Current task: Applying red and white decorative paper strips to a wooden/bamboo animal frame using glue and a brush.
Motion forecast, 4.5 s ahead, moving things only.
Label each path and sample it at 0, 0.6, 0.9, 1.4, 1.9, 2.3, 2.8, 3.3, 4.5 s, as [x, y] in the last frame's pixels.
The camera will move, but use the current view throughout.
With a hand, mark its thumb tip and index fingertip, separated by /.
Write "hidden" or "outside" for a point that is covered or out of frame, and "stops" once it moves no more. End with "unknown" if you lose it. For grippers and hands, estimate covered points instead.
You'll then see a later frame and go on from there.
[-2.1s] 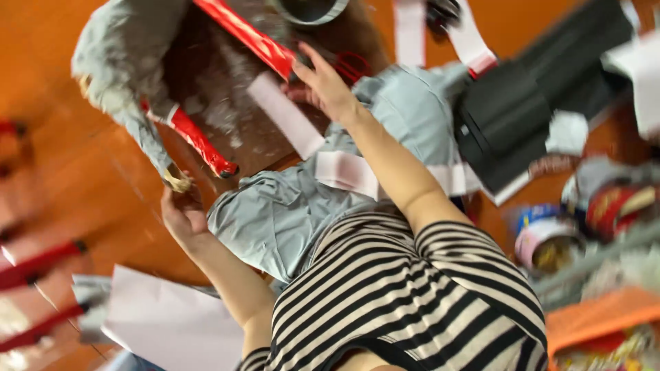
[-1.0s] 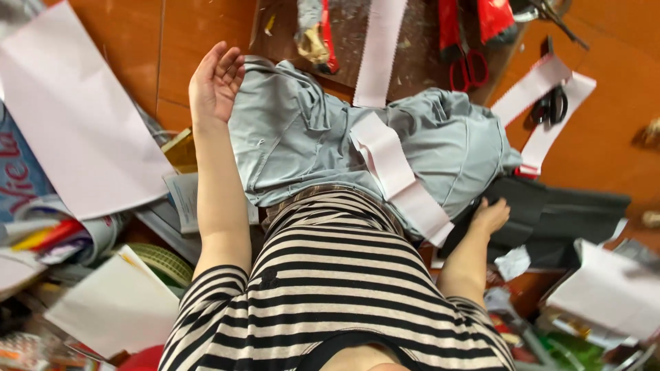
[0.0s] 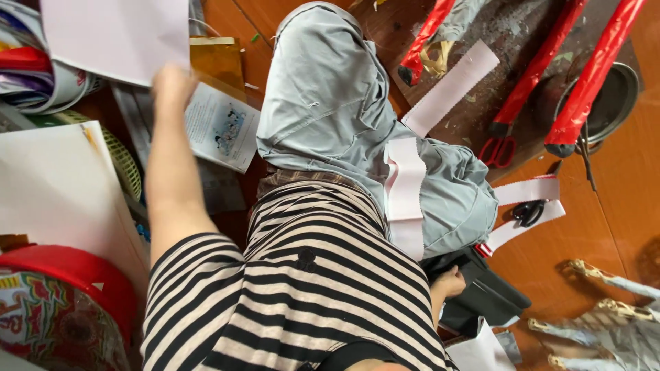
printed school booklet: [220, 126] [218, 114] [216, 99] [182, 23] [283, 73] [289, 67] [289, 67] [289, 67] [301, 54]
square black paper sheet: hidden hidden hidden [473, 110] [454, 108] [462, 127] [434, 119] [430, 125] [469, 30]
narrow black paper scrap: hidden hidden hidden [466, 273] [466, 273] [466, 273] [466, 273] [467, 287] hidden
left hand: [199, 71]/[188, 85] [192, 126]/[186, 123] [188, 107]/[160, 107] [128, 13]/outside [257, 36]/[259, 10] [386, 132]/[409, 118] [375, 136]/[396, 122] [379, 130]/[394, 119] [261, 16]/outside
right hand: [455, 264]/[455, 270] [501, 294]/[492, 296] [503, 342]/[507, 341] [418, 89]/[426, 77] [441, 130]/[486, 125] [468, 157]/[513, 182] [500, 235]/[504, 238] [448, 300]/[456, 302] [318, 48]/[357, 13]

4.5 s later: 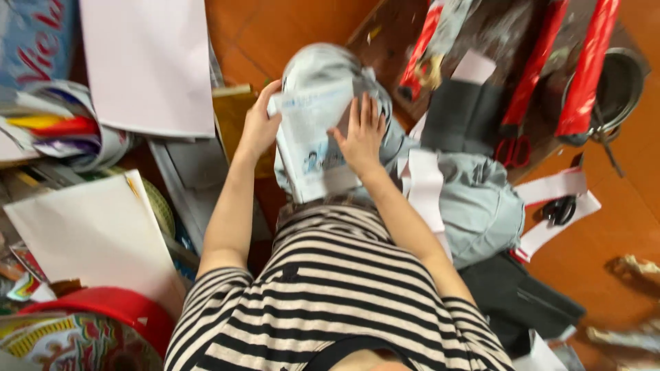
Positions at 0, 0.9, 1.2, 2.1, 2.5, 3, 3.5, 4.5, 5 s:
paper-covered bamboo animal frame: [443, 26] [443, 26] [443, 26] [443, 26] [443, 26] [443, 26] [443, 26] outside outside
printed school booklet: [318, 142] [322, 156] [322, 156] [327, 125] [308, 115] [238, 99] [245, 100] stops
illustrated printed page: hidden [329, 112] [330, 114] [303, 138] [292, 171] [438, 195] [436, 103] [448, 91] [434, 93]
left hand: [278, 117]/[272, 81] [292, 108]/[301, 106] [299, 106]/[309, 98] [292, 90]/[292, 88] [264, 84]/[267, 79] [189, 69]/[190, 64] [416, 87]/[414, 74] [478, 44]/[470, 41] [474, 38]/[465, 40]
right hand: [329, 131]/[359, 99] [343, 126]/[357, 100] [338, 128]/[350, 104] [325, 157]/[298, 147] [326, 181]/[304, 174] [478, 139]/[473, 141] [491, 102]/[511, 85] [487, 62]/[518, 39] [471, 41]/[506, 28]

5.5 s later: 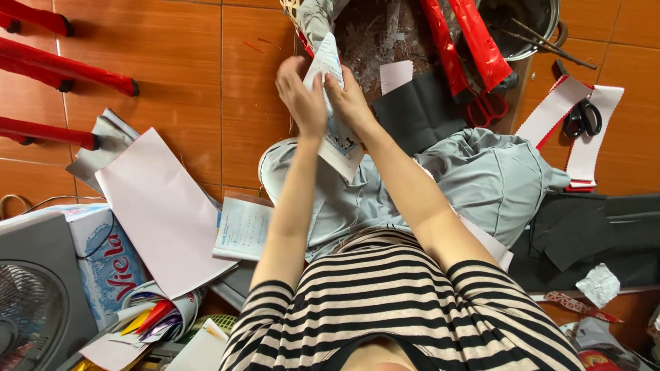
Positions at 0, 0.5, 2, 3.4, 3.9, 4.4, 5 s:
paper-covered bamboo animal frame: [322, 15] [320, 33] [324, 61] [324, 66] [322, 66] [323, 72] [332, 98]
illustrated printed page: [335, 108] [336, 96] [331, 88] [328, 88] [325, 85] [324, 87] [317, 104]
left hand: [317, 65]/[298, 58] [345, 99]/[321, 71] [344, 106]/[345, 103] [344, 106]/[341, 103] [339, 97]/[340, 99] [333, 105]/[338, 104] [295, 98]/[304, 91]
right hand: [327, 75]/[331, 66] [354, 61]/[326, 69] [342, 139]/[334, 134] [345, 125]/[345, 119] [335, 119]/[340, 105] [329, 125]/[335, 90] [354, 186]/[338, 174]

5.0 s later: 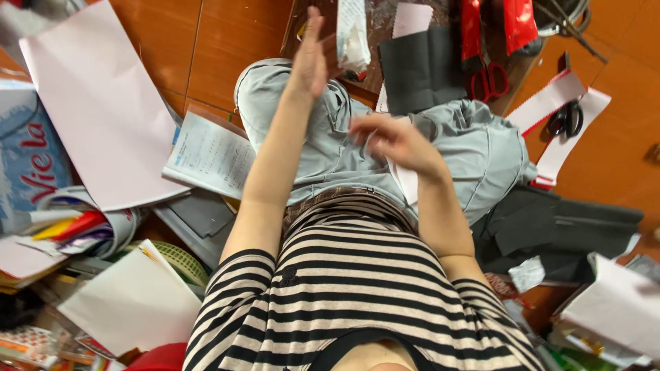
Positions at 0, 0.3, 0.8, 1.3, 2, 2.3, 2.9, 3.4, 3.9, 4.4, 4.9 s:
paper-covered bamboo animal frame: [353, 21] [353, 21] [353, 21] [332, 29] [339, 4] [339, 4] [339, 4] [339, 4] [339, 4] [339, 4] outside
printed school booklet: [210, 155] [210, 155] [198, 166] [202, 157] [208, 145] stops
square black paper sheet: [421, 70] [421, 70] [421, 70] [421, 70] [410, 63] [416, 65] [421, 61] [342, 106] [338, 81] [336, 78] [335, 48]
left hand: [313, 17]/[322, 11] [191, 129]/[184, 129] [220, 184]/[206, 189] [213, 180]/[200, 186] [228, 104]/[225, 97] [282, 100]/[283, 96] [280, 97]/[282, 94] [326, 95]/[332, 91] [306, 82]/[313, 74] [303, 64]/[328, 68] [332, 64]/[330, 50]
right hand: [368, 146]/[353, 127] [442, 320]/[400, 339] [333, 144]/[323, 155] [329, 61]/[332, 64] [368, 76]/[380, 71] [376, 76]/[385, 72] [386, 69]/[391, 74] [352, 109]/[359, 99] [378, 75]/[385, 45] [378, 94]/[385, 47] [356, 44]/[360, 41]

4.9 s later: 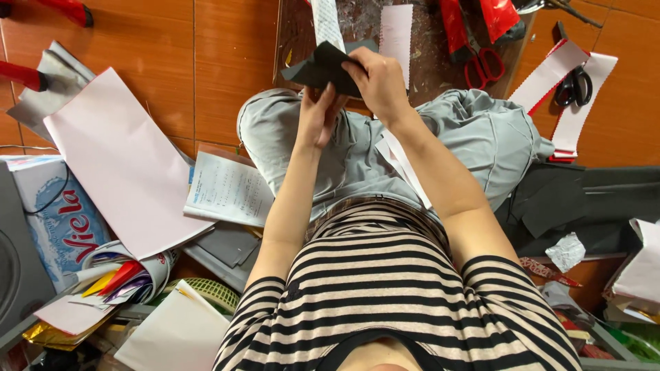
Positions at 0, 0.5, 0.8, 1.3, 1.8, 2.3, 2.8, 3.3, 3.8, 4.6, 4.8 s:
paper-covered bamboo animal frame: [326, 19] [327, 16] [326, 17] [320, 13] [321, 10] [325, 12] [316, 10] [317, 11] [320, 24] [320, 27] outside
square black paper sheet: [330, 68] [338, 61] [343, 58] [360, 61] [360, 57] [343, 58] [346, 84] [334, 55] [335, 57] [324, 64] [322, 71]
red and white paper strip: [402, 165] [402, 165] [402, 165] [402, 165] [402, 165] [402, 165] [402, 165] [402, 165] [402, 165] [433, 154] [479, 144]
left hand: [327, 85]/[324, 72] [331, 52]/[316, 34] [341, 46]/[326, 25] [349, 50]/[337, 35] [355, 55]/[349, 45] [328, 52]/[347, 43] [334, 56]/[344, 40] [347, 54]/[343, 52] [344, 58]/[343, 59] [337, 63]/[339, 68] [337, 68]/[338, 70]
right hand: [345, 64]/[349, 60] [345, 57]/[351, 53] [345, 53]/[352, 43] [396, 79]/[405, 35] [360, 67]/[352, 56] [331, 37]/outside [297, 35]/outside [357, 56]/[342, 45] [355, 76]/[354, 50] [416, 138]/[423, 124] [445, 119]/[452, 101]

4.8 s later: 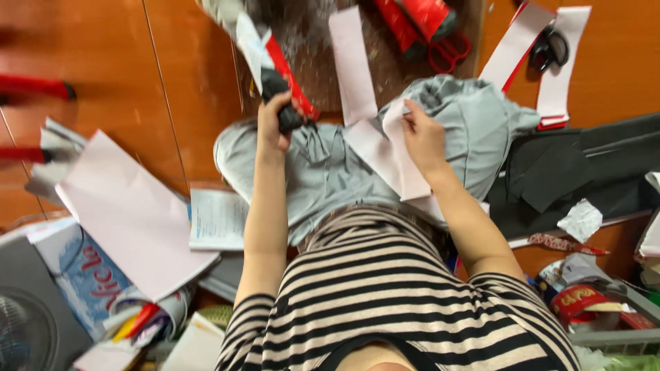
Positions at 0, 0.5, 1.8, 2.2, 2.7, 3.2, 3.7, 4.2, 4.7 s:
paper-covered bamboo animal frame: [242, 26] outside [249, 41] [254, 45] [275, 43] [275, 43] [275, 43] [282, 45] [285, 44]
square black paper sheet: [279, 98] [292, 97] [317, 108] [318, 111] [318, 111] [318, 111] [319, 109] hidden hidden
red and white paper strip: [405, 149] outside [325, 108] [304, 117] [300, 94] [294, 79] [292, 82] [317, 84] [291, 97]
left hand: [287, 94]/[290, 95] [303, 89]/[302, 72] [267, 83]/[288, 69] [273, 102]/[283, 97] [276, 102]/[283, 103] [284, 95]/[276, 93] [308, 85]/[295, 72] [312, 95]/[304, 82] [325, 98]/[293, 70]
right hand: [404, 119]/[406, 101] outside [309, 99]/[279, 86] [302, 109]/[271, 94] [332, 87]/[328, 94] [318, 84]/[320, 80] [327, 81]/[329, 83] [284, 82]/[303, 68] [285, 74]/[291, 85]

